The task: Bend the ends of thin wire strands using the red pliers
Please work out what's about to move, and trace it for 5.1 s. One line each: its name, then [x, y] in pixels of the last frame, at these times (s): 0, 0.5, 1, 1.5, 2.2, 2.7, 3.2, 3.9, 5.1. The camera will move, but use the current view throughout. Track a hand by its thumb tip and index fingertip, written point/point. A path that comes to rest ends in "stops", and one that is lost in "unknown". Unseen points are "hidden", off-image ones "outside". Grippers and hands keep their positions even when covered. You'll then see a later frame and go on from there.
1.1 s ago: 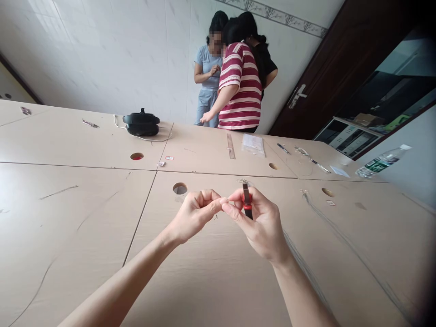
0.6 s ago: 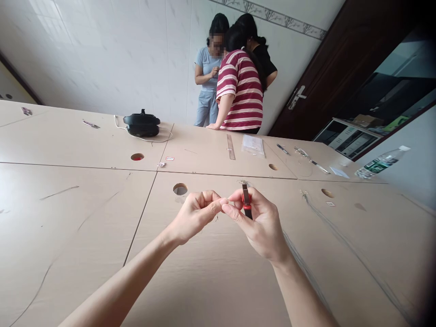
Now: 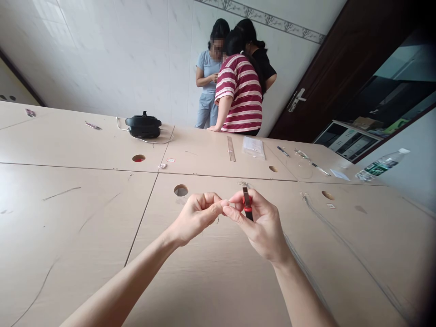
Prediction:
red-handled pliers: [248, 206] [246, 207] [239, 204] [231, 207] [232, 207] [238, 204] [243, 202] [240, 205] [251, 199]
thin wire strand: [219, 214] [219, 214] [214, 205] [215, 200] [215, 202] [220, 202] [221, 200] [224, 205] [195, 196]
left hand: [230, 201]/[219, 216] [228, 201]/[218, 217] [218, 188]/[214, 204] [217, 185]/[219, 196] [216, 189]/[213, 193] [217, 199]/[219, 204] [215, 198]/[212, 206] [221, 204]/[217, 213] [165, 171]/[164, 171]
right hand: [224, 211]/[232, 208] [225, 208]/[232, 208] [224, 205]/[221, 199] [216, 207]/[219, 213] [217, 207]/[220, 213] [223, 205]/[226, 212] [227, 203]/[226, 205] [226, 205]/[230, 214] [236, 198]/[241, 209]

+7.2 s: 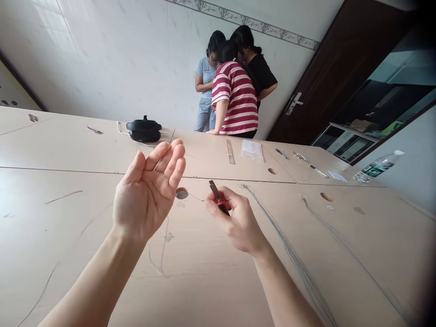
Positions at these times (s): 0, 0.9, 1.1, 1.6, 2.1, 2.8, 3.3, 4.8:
red-handled pliers: [219, 199] [228, 199] [234, 194] [240, 191] [234, 194] [231, 199] [227, 201] [216, 197]
thin wire strand: [168, 221] [170, 261] [164, 265] [158, 275] [171, 255] [210, 196] [209, 199] [199, 188]
left hand: [142, 151]/[165, 146] [210, 192]/[215, 221] [207, 190]/[217, 221] [225, 227]/[226, 267] [147, 161]/[172, 201] [205, 191]/[205, 205] [205, 194]/[201, 205] [198, 185]/[181, 195]
right hand: [207, 200]/[212, 209] [215, 197]/[219, 207] [221, 193]/[224, 201] [224, 189]/[228, 199] [219, 193]/[223, 203] [215, 195]/[219, 205] [212, 198]/[217, 208] [219, 200]/[212, 196]

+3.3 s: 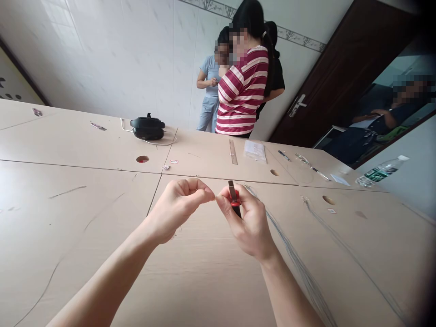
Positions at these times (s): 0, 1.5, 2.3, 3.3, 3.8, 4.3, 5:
red-handled pliers: [234, 201] [221, 196] [220, 196] [223, 195] stops
thin wire strand: [215, 198] [205, 187] [209, 189] [215, 191] stops
left hand: [211, 193]/[207, 204] [203, 184]/[188, 193] [210, 186]/[199, 197] [211, 194]/[214, 194] stops
right hand: [219, 197]/[224, 208] [224, 200]/[217, 196] [222, 200]/[216, 196] [225, 199]/[217, 197] [225, 199]/[218, 196] [225, 199]/[219, 199] [225, 199]/[220, 200]

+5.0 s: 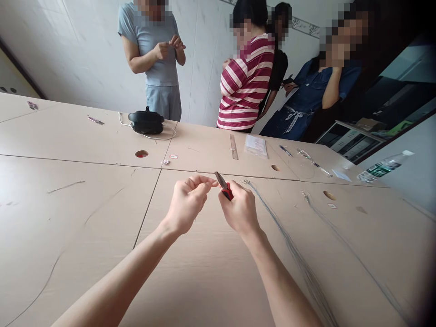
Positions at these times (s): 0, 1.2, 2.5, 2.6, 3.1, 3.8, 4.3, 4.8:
red-handled pliers: [225, 187] [237, 184] [237, 194] [240, 193] [233, 196] [257, 191] [245, 189] [239, 193]
thin wire strand: [218, 184] [219, 186] [199, 196] [212, 194] [195, 186] [167, 232] [204, 187] [209, 194]
right hand: [224, 194]/[220, 195] [224, 186]/[222, 188] [220, 196]/[225, 204] [223, 195]/[228, 203] [216, 200]/[221, 206] [236, 191]/[241, 200] [227, 191]/[232, 200] [220, 194]/[226, 202]

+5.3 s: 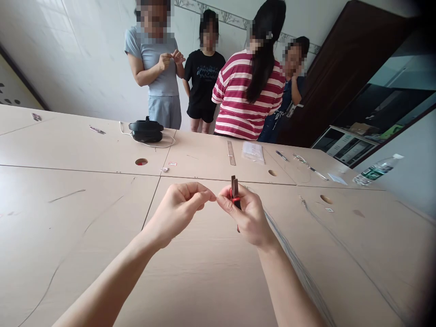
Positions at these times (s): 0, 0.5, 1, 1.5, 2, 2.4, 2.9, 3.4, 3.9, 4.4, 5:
red-handled pliers: [236, 197] [235, 197] [232, 195] [218, 199] [218, 198] [218, 198] [221, 196] stops
thin wire strand: [216, 198] [215, 197] [211, 194] [198, 218] [201, 219] [202, 218] [215, 199] [214, 201] [215, 200] [216, 201] [213, 196]
left hand: [209, 194]/[211, 204] [211, 193]/[207, 207] [207, 189]/[200, 202] [202, 186]/[197, 195] [209, 190]/[202, 201] [210, 190]/[201, 203] [209, 199]/[215, 202] [201, 203]/[211, 207] [201, 200]/[212, 208] [205, 204]/[215, 205] [200, 202]/[204, 213]
right hand: [217, 197]/[221, 205] [217, 196]/[222, 206] [216, 196]/[217, 199] [220, 202]/[213, 200] [220, 201]/[214, 200] [219, 202]/[214, 203] [221, 203]/[219, 206] [221, 201]/[218, 204] stops

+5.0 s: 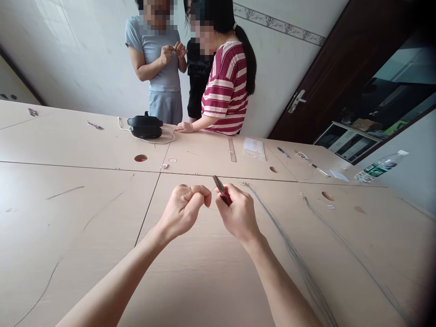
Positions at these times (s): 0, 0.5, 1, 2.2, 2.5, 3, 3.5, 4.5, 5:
red-handled pliers: [222, 192] [223, 191] [223, 190] [234, 192] [237, 192] [234, 193] [233, 195] [245, 191] [212, 183]
thin wire strand: [213, 193] [213, 192] [213, 192] [217, 189] [218, 191] [218, 192] [218, 192] [156, 222] hidden
left hand: [199, 199]/[203, 210] [198, 199]/[205, 210] [199, 199]/[205, 210] [215, 186]/[217, 194] [214, 193]/[218, 191] [214, 192]/[213, 196] [214, 192]/[212, 197] unknown
right hand: [223, 197]/[217, 198] [223, 196]/[217, 198] [221, 195]/[217, 198] [219, 191]/[223, 201] [221, 192]/[226, 203] [220, 195]/[224, 204] [220, 195]/[224, 203] [232, 193]/[236, 200] [200, 190]/[208, 195]

